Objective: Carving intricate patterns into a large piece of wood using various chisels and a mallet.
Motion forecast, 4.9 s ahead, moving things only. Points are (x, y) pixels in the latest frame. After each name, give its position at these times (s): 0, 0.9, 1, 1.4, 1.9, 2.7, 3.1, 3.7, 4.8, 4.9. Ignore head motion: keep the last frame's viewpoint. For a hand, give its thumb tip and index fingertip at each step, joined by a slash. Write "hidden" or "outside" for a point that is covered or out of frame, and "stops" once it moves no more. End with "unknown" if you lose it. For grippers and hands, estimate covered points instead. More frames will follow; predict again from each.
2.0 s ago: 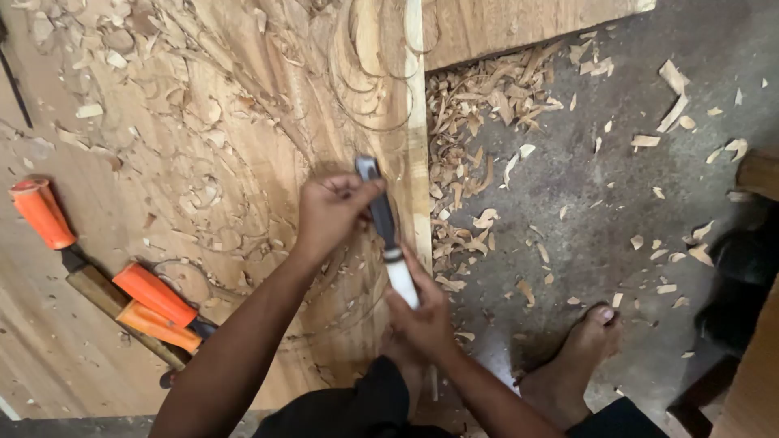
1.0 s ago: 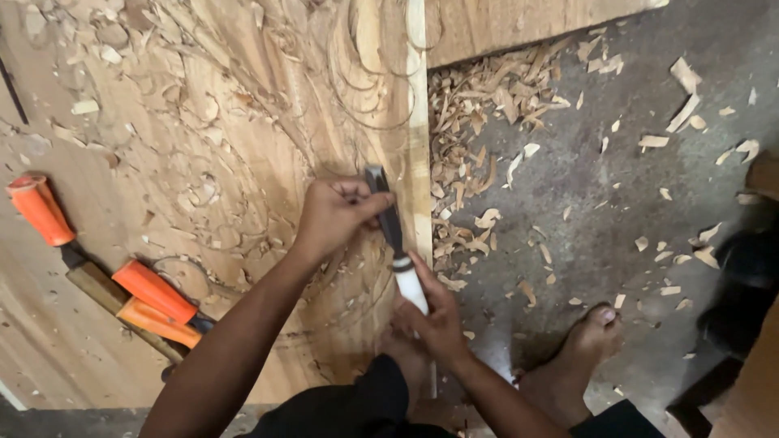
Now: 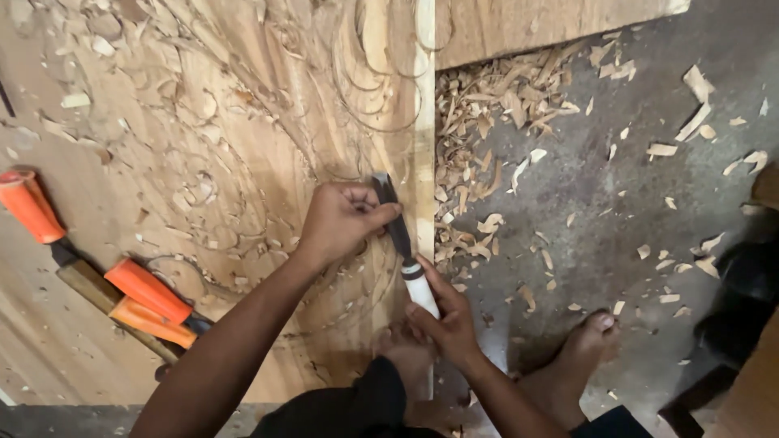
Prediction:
white-handled chisel: (405, 249) (344, 193) (375, 226) (403, 238) (363, 219) (406, 240) (402, 234) (404, 256) (403, 251) (413, 259)
left hand: (395, 208)/(386, 221) (311, 146)/(310, 157) (354, 185)/(352, 198) (393, 205)/(389, 212) (335, 192)/(334, 193) (393, 198)/(386, 206) (386, 188)/(384, 197) (391, 215)/(382, 224) (388, 211)/(382, 223) (400, 217)/(393, 228)
right hand: (409, 308)/(416, 257) (382, 267)/(394, 208) (387, 292)/(399, 236) (413, 299)/(418, 246) (395, 289)/(398, 236) (417, 290)/(419, 241) (410, 285)/(415, 233) (415, 311)/(415, 257) (416, 299)/(419, 251) (425, 307)/(422, 259)

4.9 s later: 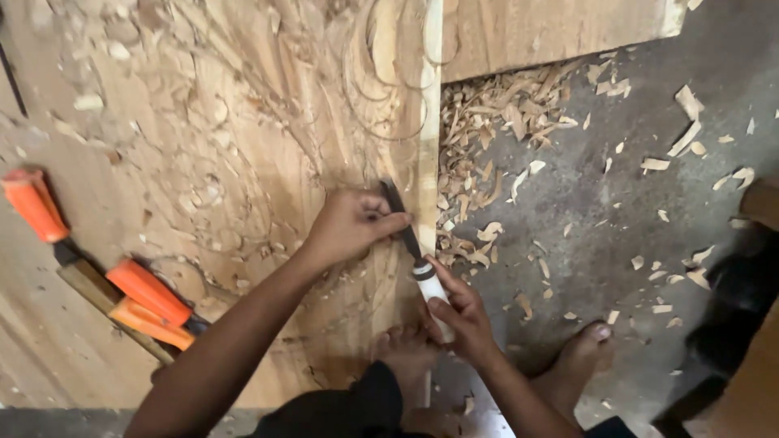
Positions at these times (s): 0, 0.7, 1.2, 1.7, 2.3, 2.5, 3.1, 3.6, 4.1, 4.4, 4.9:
white-handled chisel: (417, 258) (415, 242) (370, 214) (405, 249) (405, 250) (406, 241) (384, 221) (413, 241) (373, 192) (374, 214) (401, 233)
left hand: (405, 217)/(398, 228) (399, 198)/(391, 213) (344, 165)/(345, 181) (394, 216)/(387, 225) (394, 218)/(387, 227) (395, 206)/(389, 219) (367, 189)/(366, 201) (396, 202)/(389, 215) (344, 151)/(345, 159) (351, 191)/(354, 184) (384, 201)/(382, 210)
right hand: (429, 306)/(425, 260) (427, 285)/(425, 240) (383, 275)/(386, 219) (413, 296)/(423, 255) (413, 302)/(420, 261) (415, 295)/(423, 254) (396, 276)/(405, 230) (427, 290)/(428, 246) (392, 246)/(395, 199) (391, 274)/(397, 224) (417, 288)/(423, 247)

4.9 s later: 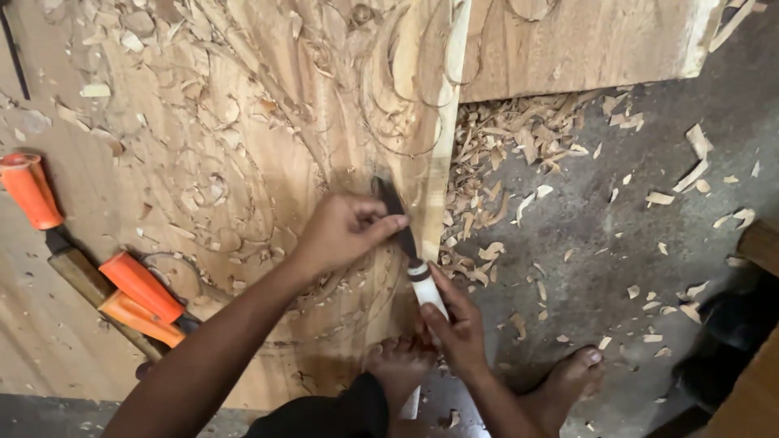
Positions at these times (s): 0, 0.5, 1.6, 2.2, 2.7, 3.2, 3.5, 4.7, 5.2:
white-handled chisel: (413, 255) (417, 252) (421, 256) (414, 250) (305, 153) (515, 220) (458, 225) (440, 287) (422, 302)
left hand: (402, 227)/(398, 234) (402, 220)/(395, 233) (404, 218)/(398, 228) (397, 209)/(394, 218) (266, 107)/(267, 113) (226, 141)/(160, 90) (225, 288)/(212, 276) unknown
right hand: (424, 309)/(431, 268) (432, 302)/(440, 265) (438, 301)/(438, 263) (427, 299)/(431, 258) (346, 239)/(351, 193) (484, 279)/(520, 239) (428, 281)/(466, 247) (403, 324)/(445, 308) (392, 342)/(431, 323)

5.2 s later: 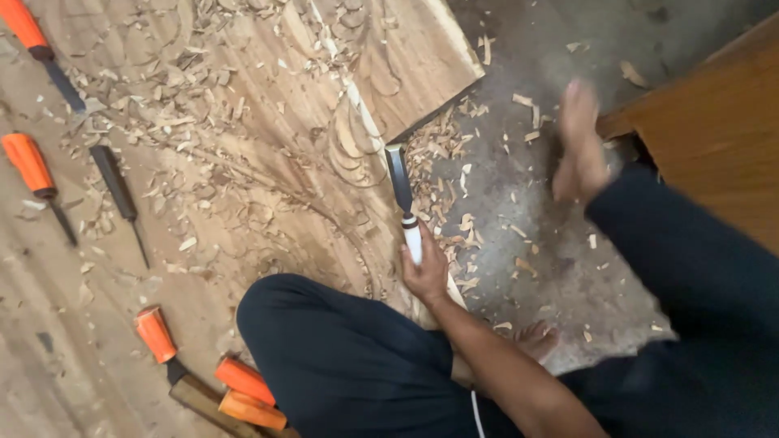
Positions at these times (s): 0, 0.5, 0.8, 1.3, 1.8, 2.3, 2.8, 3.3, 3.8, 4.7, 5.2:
white-handled chisel: (407, 207) (407, 206) (401, 229) (398, 225) (390, 208) (377, 198) (451, 176) (410, 223) (408, 224) (402, 213) (375, 194)
right hand: (405, 246)/(419, 218) (412, 248)/(421, 221) (409, 266)/(414, 240) (413, 260)/(415, 236) (405, 241)/(404, 217) (390, 230)/(391, 208) (448, 216)/(455, 194) (427, 255)/(424, 236) (426, 258)/(423, 237) (426, 248)/(422, 228) (398, 223)/(394, 203)

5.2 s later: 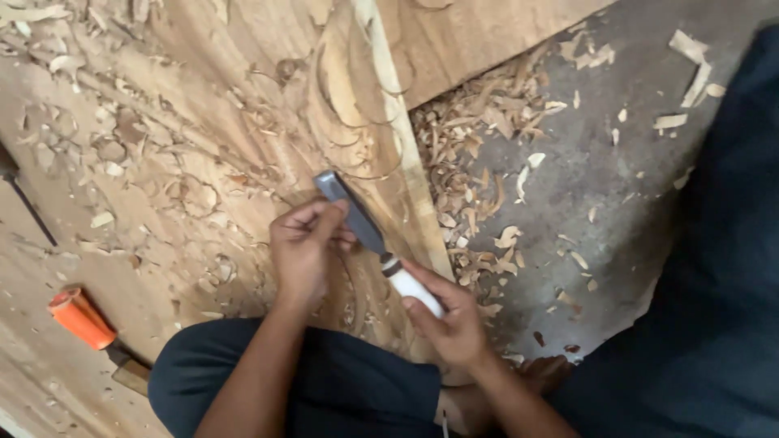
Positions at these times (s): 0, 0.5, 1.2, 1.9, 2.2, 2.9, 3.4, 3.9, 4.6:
white-handled chisel: (379, 247) (483, 233) (423, 264) (419, 256) (419, 256) (416, 249) (481, 200) (434, 259) (436, 252)
left hand: (338, 203)/(346, 207) (320, 192)/(310, 166) (395, 228)/(396, 239) (387, 217)/(392, 226) (384, 216)/(389, 223) (376, 206)/(379, 211) (355, 217)/(346, 192) (405, 231)/(408, 237) (404, 224)/(409, 228)
right hand: (408, 301)/(406, 260) (479, 301)/(489, 254) (451, 312)/(449, 273) (448, 304)/(445, 265) (447, 300)/(443, 260) (444, 290)/(439, 250) (484, 278)/(494, 232) (466, 299)/(459, 262) (470, 292)/(458, 253)

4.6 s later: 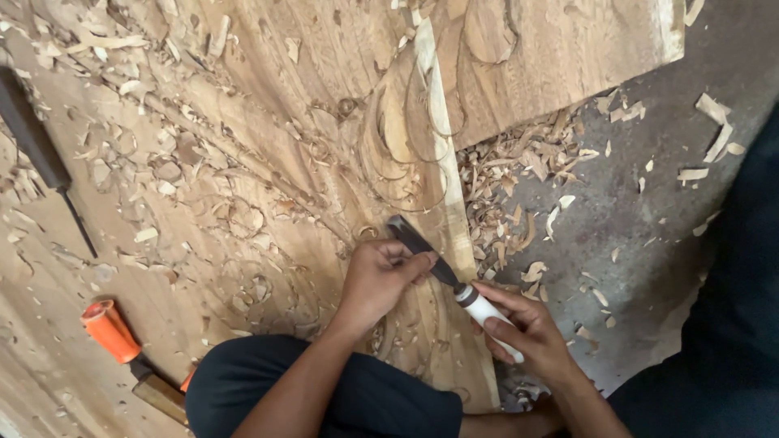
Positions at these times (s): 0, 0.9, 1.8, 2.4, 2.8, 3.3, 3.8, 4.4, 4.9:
white-handled chisel: (458, 286) (300, 275) (495, 267) (432, 284) (434, 286) (437, 309) (435, 305) (379, 260) (435, 294)
left hand: (431, 259)/(434, 262) (269, 240)/(273, 243) (319, 216)/(297, 176) (419, 263)/(418, 272) (413, 258)/(412, 271) (424, 276)/(414, 288) (420, 269)/(414, 281) (348, 228)/(357, 231) (415, 262)/(415, 271)
right hand: (488, 325)/(476, 287) (363, 331)/(353, 281) (497, 329)/(498, 279) (461, 325)/(455, 284) (458, 323)/(452, 279) (454, 357)/(461, 318) (453, 355)/(458, 316) (402, 321)/(403, 279) (459, 348)/(458, 304)

